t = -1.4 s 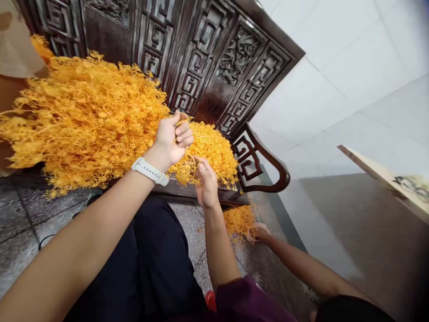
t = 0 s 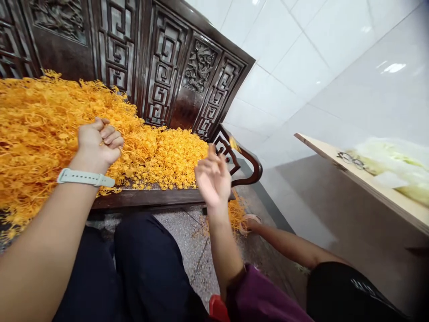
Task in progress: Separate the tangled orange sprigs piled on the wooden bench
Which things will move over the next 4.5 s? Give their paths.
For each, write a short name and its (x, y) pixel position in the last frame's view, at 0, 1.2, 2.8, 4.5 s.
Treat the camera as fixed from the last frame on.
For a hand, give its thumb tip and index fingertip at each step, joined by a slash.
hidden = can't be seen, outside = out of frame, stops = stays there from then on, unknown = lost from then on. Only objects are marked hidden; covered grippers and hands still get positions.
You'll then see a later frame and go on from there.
orange plastic sprig: (121, 152) (135, 163) (127, 162) (149, 154)
left hand: (105, 120)/(103, 125) (116, 126)/(110, 128) (96, 117)/(99, 124) (127, 125)/(125, 130)
right hand: (208, 163)/(203, 172) (178, 190)/(177, 191) unknown

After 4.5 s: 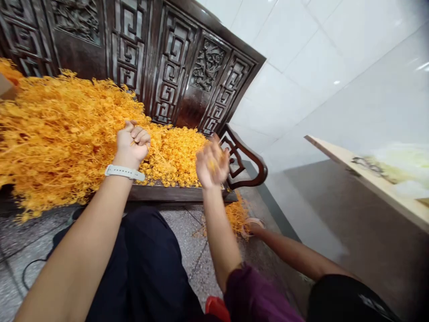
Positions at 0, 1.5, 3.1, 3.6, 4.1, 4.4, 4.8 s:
orange plastic sprig: (151, 150) (147, 166) hidden (159, 169) (159, 172) (155, 179) (144, 176)
left hand: (131, 121)/(129, 125) (135, 132)/(132, 133) unknown
right hand: (193, 147)/(184, 161) (186, 182)/(187, 191) (202, 301)/(206, 314) (187, 176)/(180, 173) (176, 172)/(167, 172) (181, 178)/(179, 184) (183, 182)/(182, 196)

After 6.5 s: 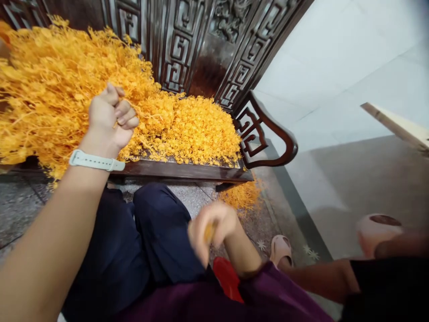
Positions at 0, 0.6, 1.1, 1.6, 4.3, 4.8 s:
orange plastic sprig: (134, 143) (169, 160) (167, 175) (140, 152) hidden hidden
left hand: (113, 81)/(121, 94) (144, 100)/(146, 105) (153, 103)/(157, 112) (120, 83)/(122, 93) (172, 159)/(168, 152) (163, 124)/(164, 106)
right hand: (192, 249)/(186, 253) (204, 174)/(198, 170) (192, 186)/(189, 184) (177, 314)/(178, 303) (198, 154)/(196, 156) (168, 113)/(170, 112)

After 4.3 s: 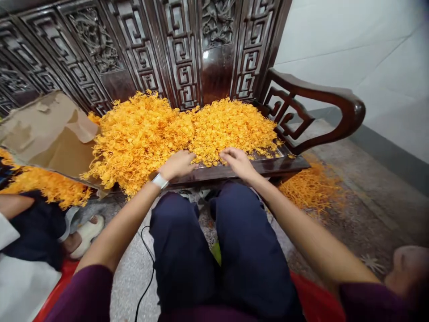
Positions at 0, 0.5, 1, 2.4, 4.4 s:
orange plastic sprig: hidden (188, 126) hidden (153, 44) (311, 68)
left hand: (197, 165)/(194, 160) (187, 139)/(183, 125) (192, 135)/(182, 123) (152, 25)/(162, 51) (222, 100)/(218, 103)
right hand: (219, 155)/(219, 157) (188, 129)/(190, 128) unknown

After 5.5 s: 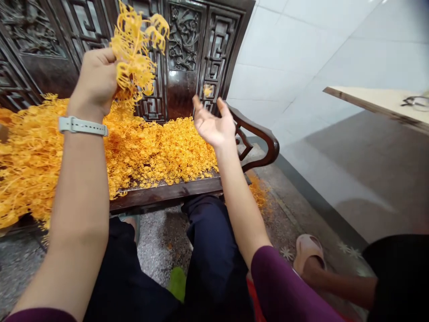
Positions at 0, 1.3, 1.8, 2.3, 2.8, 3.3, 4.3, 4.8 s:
orange plastic sprig: (136, 52) (186, 117) (157, 115) (160, 102) (132, 91) (165, 122) (174, 154) hidden
left hand: (133, 52)/(136, 66) (178, 108)/(165, 115) (148, 93)/(134, 93) (149, 76)/(138, 88) (114, 68)/(110, 74) (161, 109)/(158, 122) (175, 143)/(171, 152) (194, 157)/(176, 164)
right hand: (220, 93)/(201, 106) (184, 128)/(186, 130) (174, 132)/(177, 143) (184, 130)/(179, 126) unknown

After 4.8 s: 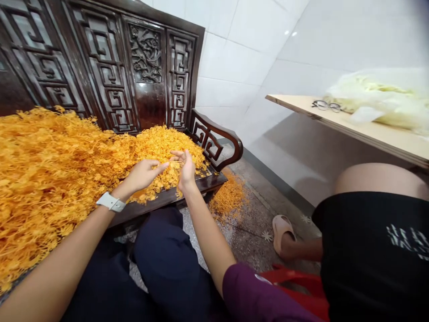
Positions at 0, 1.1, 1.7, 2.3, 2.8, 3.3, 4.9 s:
orange plastic sprig: hidden (168, 198) (163, 176) (173, 169) (177, 177) (167, 202) (142, 169)
left hand: (170, 165)/(153, 175) (156, 188)/(148, 197) (156, 168)/(150, 179) (167, 165)/(155, 181) (167, 175)/(159, 183) (166, 168)/(149, 180) (142, 157)/(140, 171)

